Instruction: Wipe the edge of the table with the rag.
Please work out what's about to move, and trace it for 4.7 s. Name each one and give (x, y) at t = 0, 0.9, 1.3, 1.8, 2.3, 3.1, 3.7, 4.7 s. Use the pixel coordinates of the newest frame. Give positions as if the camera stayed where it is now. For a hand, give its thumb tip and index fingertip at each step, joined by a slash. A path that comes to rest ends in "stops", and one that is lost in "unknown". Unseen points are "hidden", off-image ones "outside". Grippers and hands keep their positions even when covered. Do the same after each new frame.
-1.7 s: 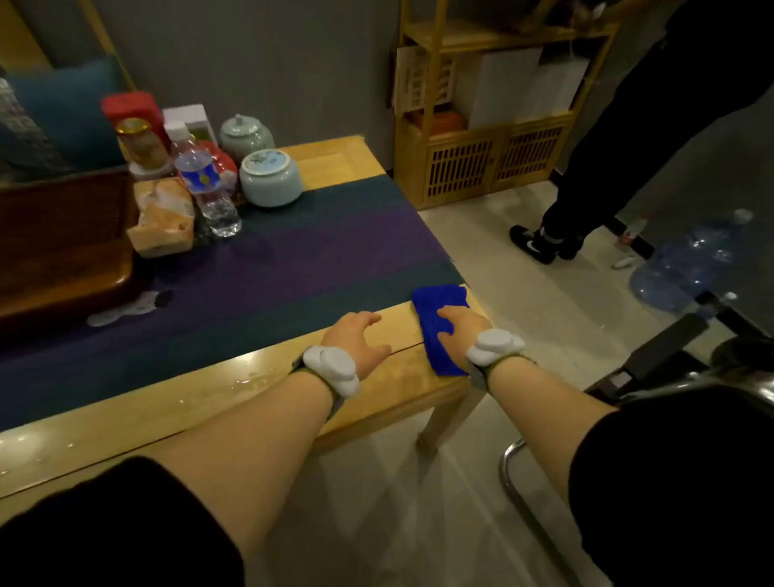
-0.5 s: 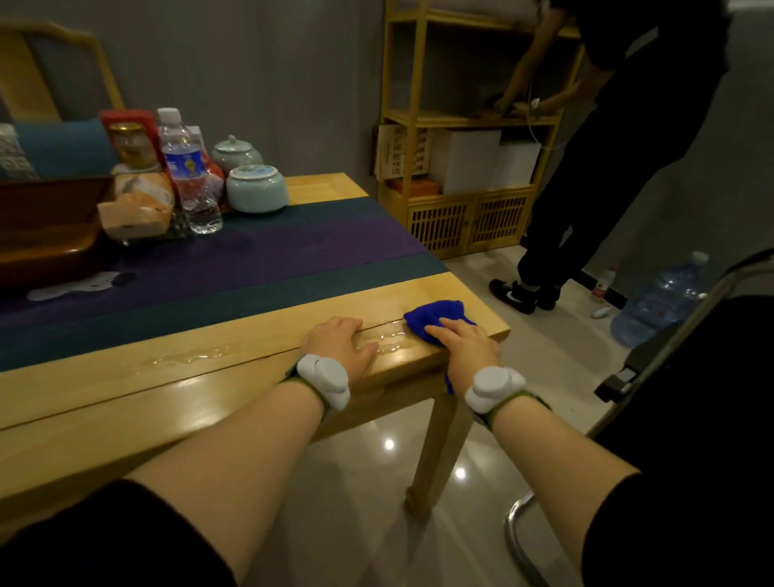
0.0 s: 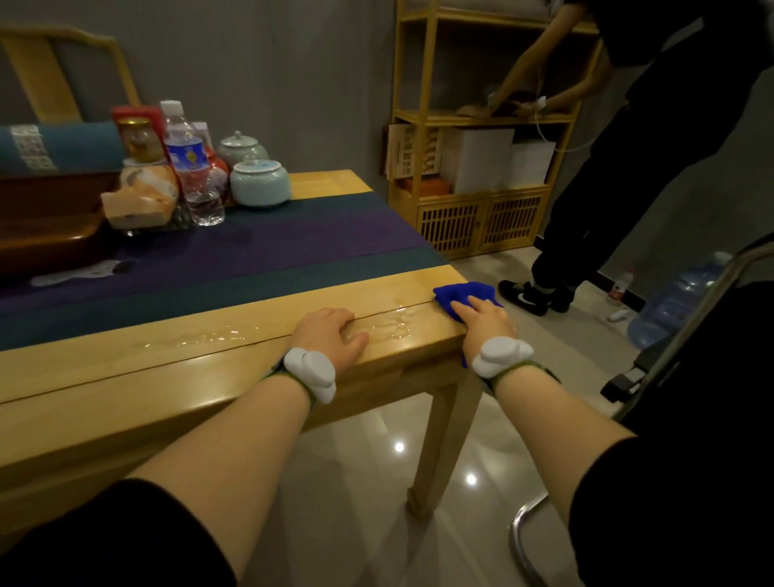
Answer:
blue rag: (467, 306) (424, 319) (460, 296) (450, 288) (445, 288) (437, 298) (427, 311) (442, 308)
left hand: (369, 325)/(354, 305) (368, 325)/(353, 305) (367, 325)/(354, 306) (368, 326)/(356, 307) (369, 326)/(357, 306) (365, 327)/(354, 309) (362, 325)/(353, 307) (297, 329)/(298, 316)
right hand: (466, 344)/(452, 299) (410, 333)/(406, 311) (443, 304)/(445, 285) (434, 289)/(437, 273) (434, 292)/(426, 273) (427, 303)/(420, 289) (420, 320)/(410, 299) (431, 317)/(427, 292)

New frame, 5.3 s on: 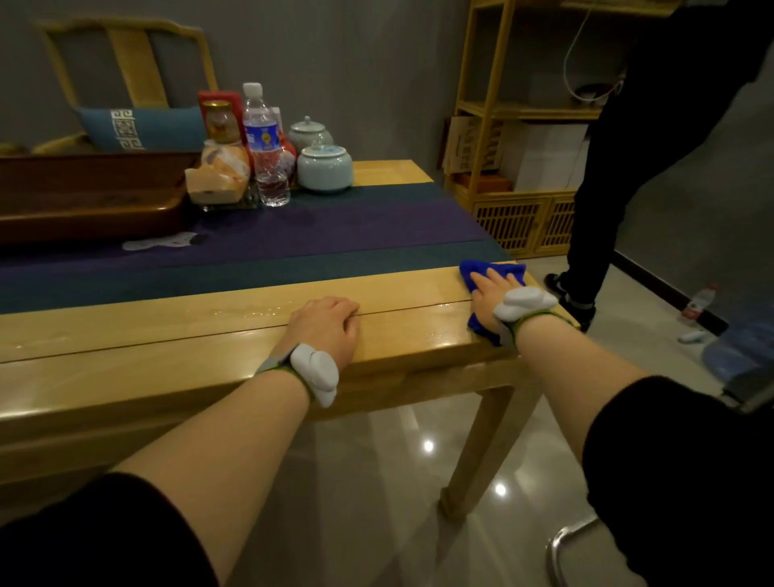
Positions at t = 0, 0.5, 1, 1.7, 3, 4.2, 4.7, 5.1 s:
blue rag: (491, 290) (456, 287) (425, 315) (425, 331) (470, 341) (501, 351) (485, 361) (479, 373)
right hand: (476, 299)/(475, 272) (445, 287)/(439, 270) (407, 320)/(397, 301) (409, 338)/(401, 320) (436, 350)/(470, 320) (498, 337)/(536, 331) (482, 343)/(518, 342) (473, 357)/(504, 352)

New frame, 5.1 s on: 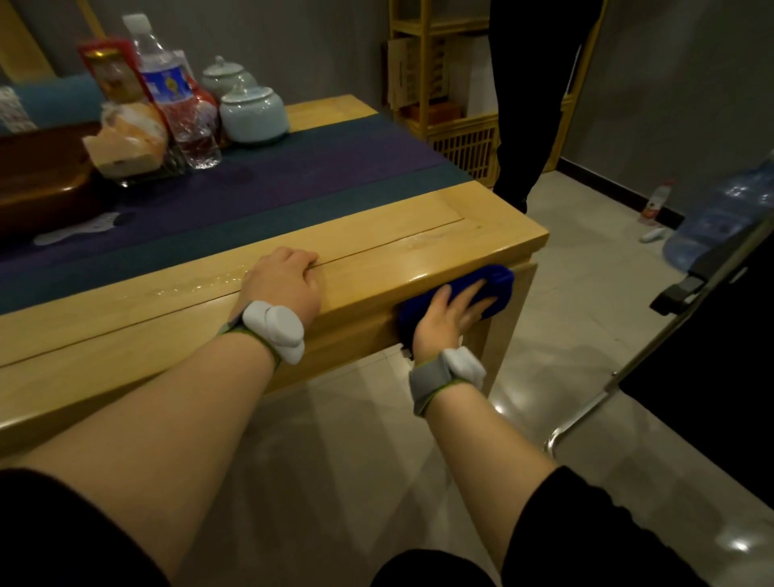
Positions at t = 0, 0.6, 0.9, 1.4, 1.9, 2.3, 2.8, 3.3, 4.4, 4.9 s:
blue rag: (456, 301) (428, 301) (478, 278) (446, 259) (397, 266) (413, 236) (420, 229) (415, 245) (365, 240) (324, 254)
left hand: (308, 264)/(313, 251) (309, 263)/(313, 251) (308, 264)/(313, 250) (310, 265)/(314, 251) (311, 263)/(314, 250) (309, 263)/(314, 249) (308, 262)/(314, 247) (275, 272)/(276, 252) (218, 296)/(215, 277) (217, 296)/(214, 278)
right hand: (447, 286)/(477, 276) (413, 287)/(455, 273) (469, 265)/(507, 254) (420, 262)/(424, 238) (373, 276)/(368, 249) (387, 243)/(387, 219) (395, 233)/(394, 211) (386, 251)/(386, 227) (341, 244)/(340, 221) (307, 259)/(297, 237)

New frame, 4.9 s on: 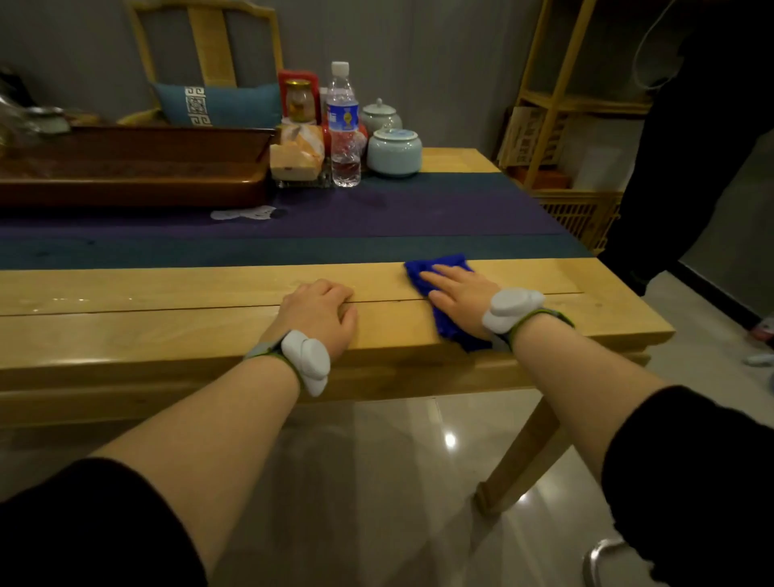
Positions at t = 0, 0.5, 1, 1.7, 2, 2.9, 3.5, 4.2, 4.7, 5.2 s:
blue rag: (444, 289) (423, 306) (420, 315) (452, 326) (492, 331) (469, 350) (486, 364) (501, 371) (474, 357) (448, 327)
right hand: (430, 290)/(422, 267) (409, 308)/(400, 283) (396, 319)/(395, 296) (426, 337)/(433, 315) (459, 333)/(472, 317) (450, 339)/(499, 325) (481, 346)/(521, 350) (498, 356)/(527, 354) (446, 344)/(496, 329) (408, 328)/(417, 297)

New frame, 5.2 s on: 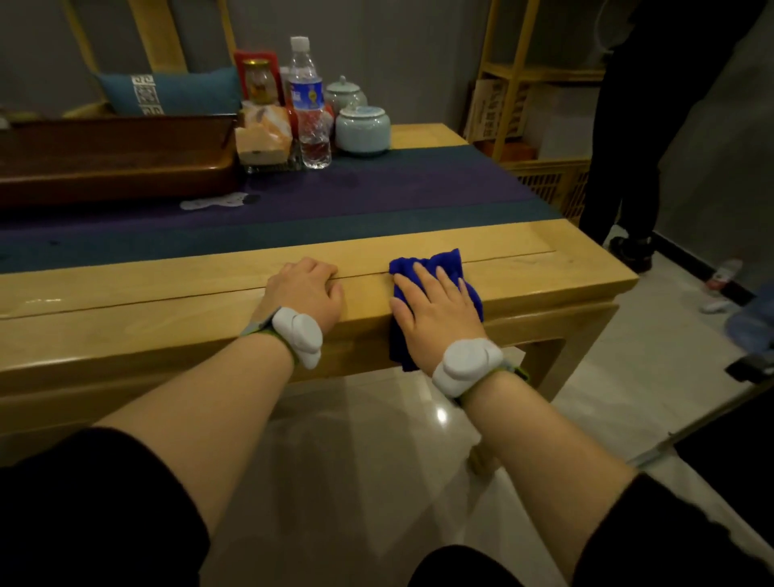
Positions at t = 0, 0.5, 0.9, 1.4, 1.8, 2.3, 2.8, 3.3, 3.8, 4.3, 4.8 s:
blue rag: (432, 292) (423, 279) (441, 261) (430, 264) (406, 283) (381, 290) (379, 271) (360, 264) (387, 269) (408, 290) (409, 306)
left hand: (339, 278)/(334, 266) (337, 278)/(333, 267) (339, 277)/(335, 264) (337, 276)/(334, 263) (341, 277)/(336, 264) (287, 287)/(276, 268) (289, 285)/(278, 265) (289, 286)/(275, 268) (285, 287)/(273, 271) (285, 288)/(274, 272) (282, 285)/(278, 266)
right hand: (394, 296)/(399, 267) (387, 273)/(406, 256) (417, 257)/(422, 235) (412, 260)/(409, 237) (388, 284)/(378, 261) (361, 295)/(350, 270) (356, 269)/(352, 245) (342, 254)/(335, 240) (363, 261)/(361, 242) (401, 272)/(403, 270) (388, 319)/(391, 283)

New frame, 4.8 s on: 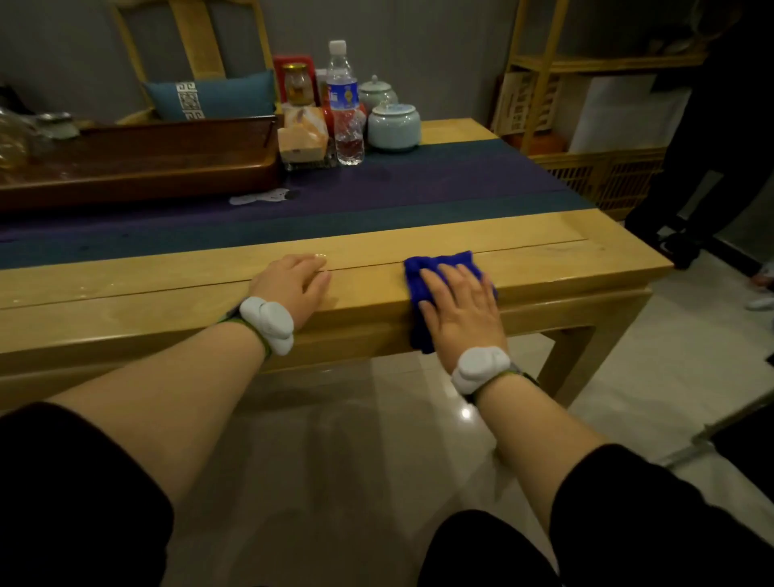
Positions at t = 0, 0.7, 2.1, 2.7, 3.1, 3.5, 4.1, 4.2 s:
blue rag: (444, 290) (471, 300) (375, 331) (380, 336) (419, 304) (399, 287) (394, 284) (392, 282)
left hand: (327, 270)/(322, 254) (298, 300)/(292, 274) (295, 300)/(289, 272) (296, 300)/(291, 272) (296, 302)/(292, 274) (297, 300)/(292, 273) (297, 303)/(291, 274) (285, 297)/(279, 271)
right hand: (424, 302)/(427, 269) (432, 305)/(474, 278) (346, 332)/(391, 313) (346, 349)/(380, 315) (377, 309)/(395, 271) (371, 279)/(378, 255) (375, 270)/(372, 252) (375, 270)/(374, 249)

